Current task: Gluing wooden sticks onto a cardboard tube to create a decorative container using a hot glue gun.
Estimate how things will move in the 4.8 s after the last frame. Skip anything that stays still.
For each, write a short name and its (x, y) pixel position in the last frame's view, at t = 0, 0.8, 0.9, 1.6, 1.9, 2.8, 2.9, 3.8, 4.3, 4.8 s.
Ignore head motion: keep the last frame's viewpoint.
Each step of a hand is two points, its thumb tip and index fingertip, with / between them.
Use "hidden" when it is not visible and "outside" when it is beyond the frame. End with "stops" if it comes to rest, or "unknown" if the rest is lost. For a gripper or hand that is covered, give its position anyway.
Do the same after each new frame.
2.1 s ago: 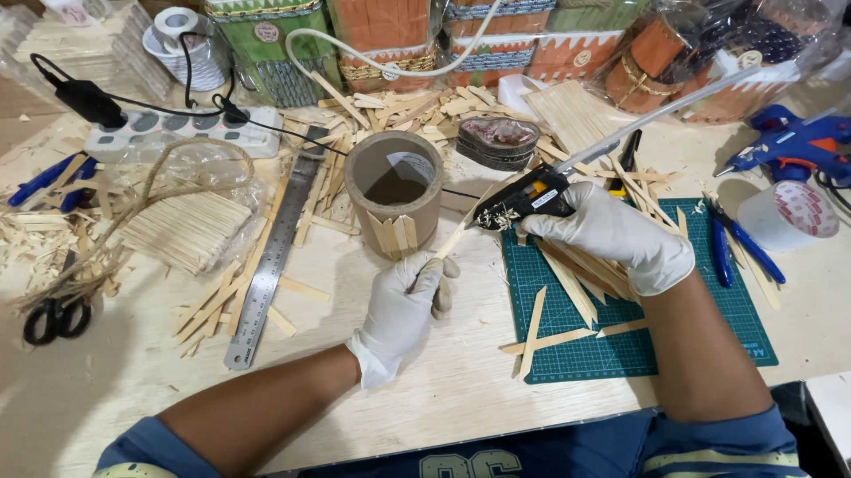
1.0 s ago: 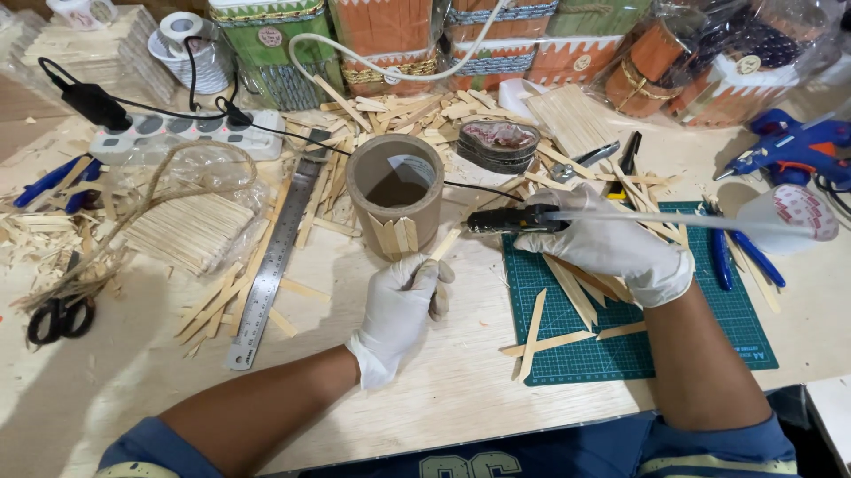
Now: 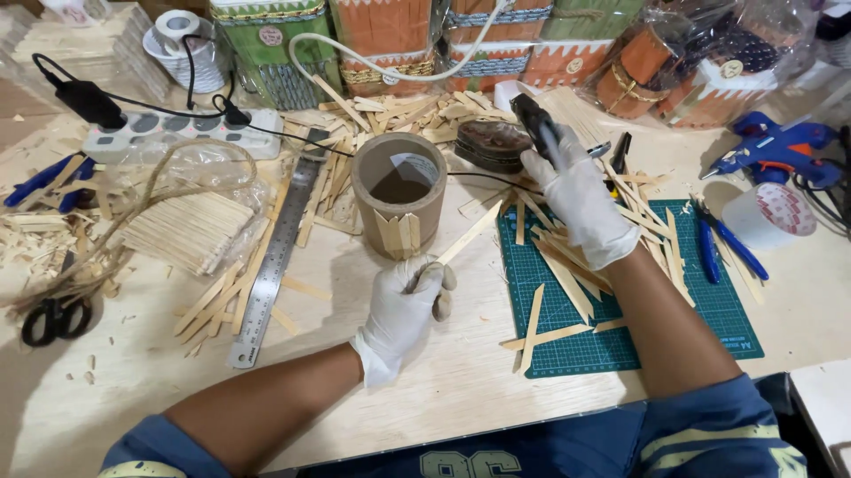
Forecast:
black hot glue gun: (539, 129) (503, 121) (503, 123) (506, 132) stops
cardboard tube with glued sticks: (399, 195) (399, 195) (399, 195) (399, 195) (399, 195) (419, 213) stops
pointed wooden stick: (469, 235) (480, 249) (480, 248) (465, 242) (461, 254) (465, 224) (461, 228) (439, 224) stops
left hand: (444, 274)/(453, 287) (451, 284)/(457, 303) (452, 284)/(458, 303) (443, 274)/(453, 289) (442, 288)/(450, 304) (414, 240)/(412, 198) (422, 236)/(420, 195) (429, 227)/(420, 177) (430, 226)/(421, 178) (431, 220)/(420, 184)
right hand: (522, 154)/(536, 136) (519, 149)/(515, 109) (519, 150)/(516, 111) (492, 227)/(497, 216) (492, 227)/(486, 227) (456, 262)/(458, 250) stops

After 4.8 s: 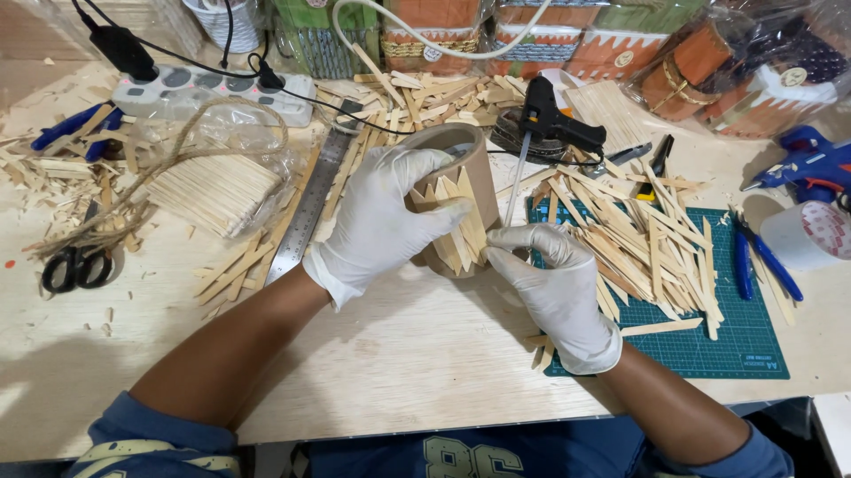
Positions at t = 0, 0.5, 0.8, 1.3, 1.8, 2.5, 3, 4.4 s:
cardboard tube with glued sticks: (453, 199) (452, 200) (448, 200) (445, 200) (443, 200) (453, 211) (462, 212) (436, 185)
pointed wooden stick: (472, 212) (472, 213) (468, 214) (463, 213) (459, 217) (468, 246) (475, 248) (455, 222)
left hand: (471, 203)/(464, 164) (472, 200)/(461, 167) (471, 204)/(457, 168) (471, 199)/(454, 162) (462, 204)/(447, 171) (478, 236)/(472, 206) (484, 252)/(481, 230) (397, 225)/(429, 170)
right hand: (483, 251)/(489, 234) (484, 250)/(490, 234) (480, 250)/(488, 225) (484, 240)/(478, 234) (485, 241)/(480, 236) (465, 277)/(491, 259) (470, 268)/(497, 261) (500, 242)/(486, 237)

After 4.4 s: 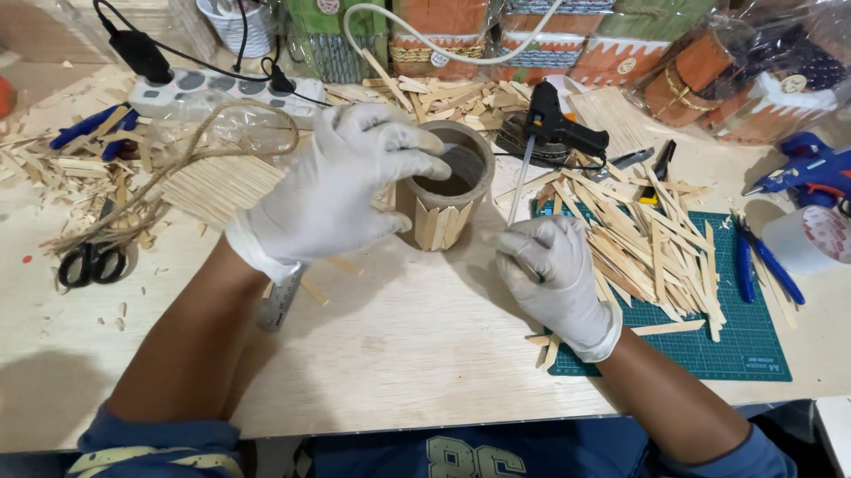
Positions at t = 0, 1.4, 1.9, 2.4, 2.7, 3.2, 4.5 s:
pointed wooden stick: (553, 348) (553, 348) (553, 348) (553, 348) (553, 348) (573, 317) (493, 219)
left hand: (407, 223)/(439, 170) (370, 182)/(431, 158) (417, 218)/(444, 181) (514, 387)/(517, 371) (514, 384)/(518, 353) (512, 341)/(508, 327) (519, 350)/(501, 332)
right hand: (507, 242)/(493, 237) (477, 250)/(475, 227) (523, 229)/(510, 218) (639, 242)/(634, 233) (639, 284)/(638, 272) (548, 331)/(575, 331) (487, 233)/(493, 227)

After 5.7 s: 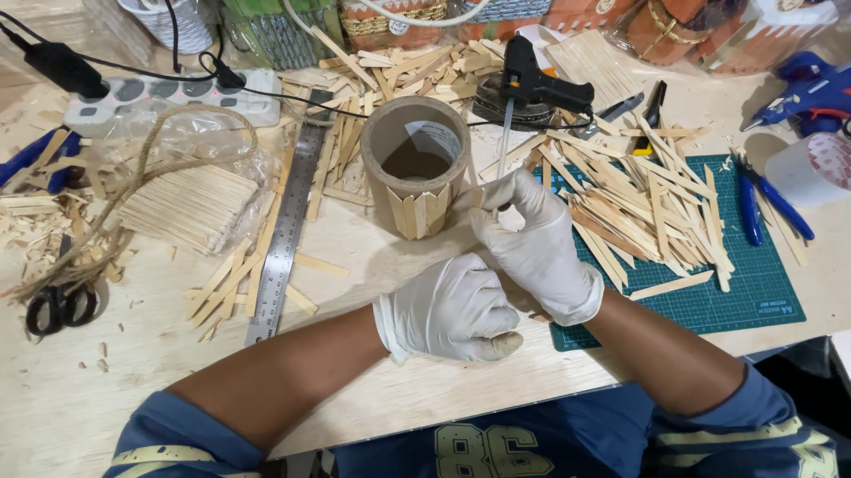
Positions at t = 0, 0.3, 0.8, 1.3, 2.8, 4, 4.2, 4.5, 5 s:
black hot glue gun: (535, 82) (535, 82) (535, 82) (535, 82) (535, 82) (535, 82) (535, 82) (526, 84) (602, 39)
pointed wooden stick: (472, 200) (469, 197) (469, 202) (466, 202) (465, 204) (542, 228) (548, 230) (546, 224) (568, 228)
left hand: (520, 341)/(494, 325) (519, 341)/(498, 321) (523, 342)/(496, 323) (521, 346)/(499, 320) (523, 352)/(503, 332) (501, 271)/(500, 294) (500, 271)/(497, 294) (496, 269)/(494, 295) (502, 276)/(496, 302)
right hand: (468, 207)/(480, 206) (461, 214)/(472, 206) (459, 210)/(464, 204) (444, 213)/(456, 206) (445, 206)/(455, 201) (598, 156)/(589, 136) (591, 159)/(579, 49) (541, 130)/(552, 57) (566, 89)/(575, 51)

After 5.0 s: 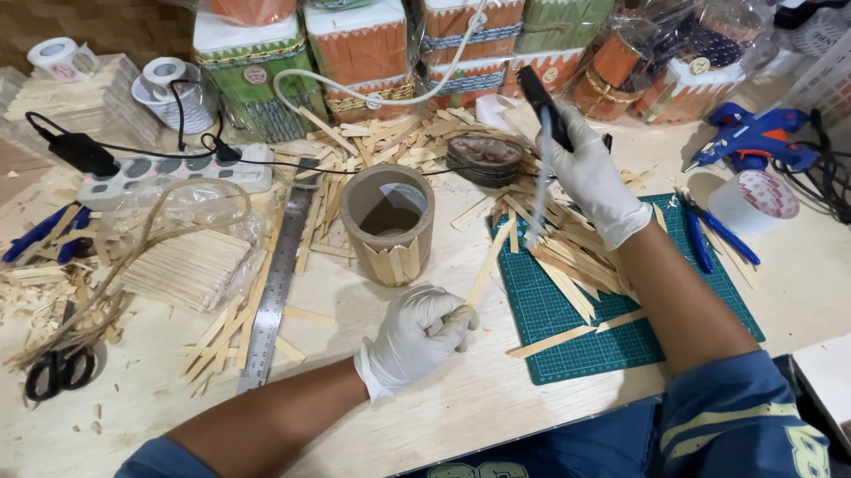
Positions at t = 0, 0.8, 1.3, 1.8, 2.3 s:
black hot glue gun: (543, 106) (541, 179) (512, 206) stops
pointed wooden stick: (489, 262) (443, 233) (449, 232) stops
left hand: (475, 312)/(470, 336) (443, 281)/(454, 294) (450, 281)/(460, 293) stops
right hand: (521, 146)/(525, 115) (543, 201)/(539, 202) (521, 226)/(540, 234) (505, 215)/(522, 226) (505, 218)/(519, 227)

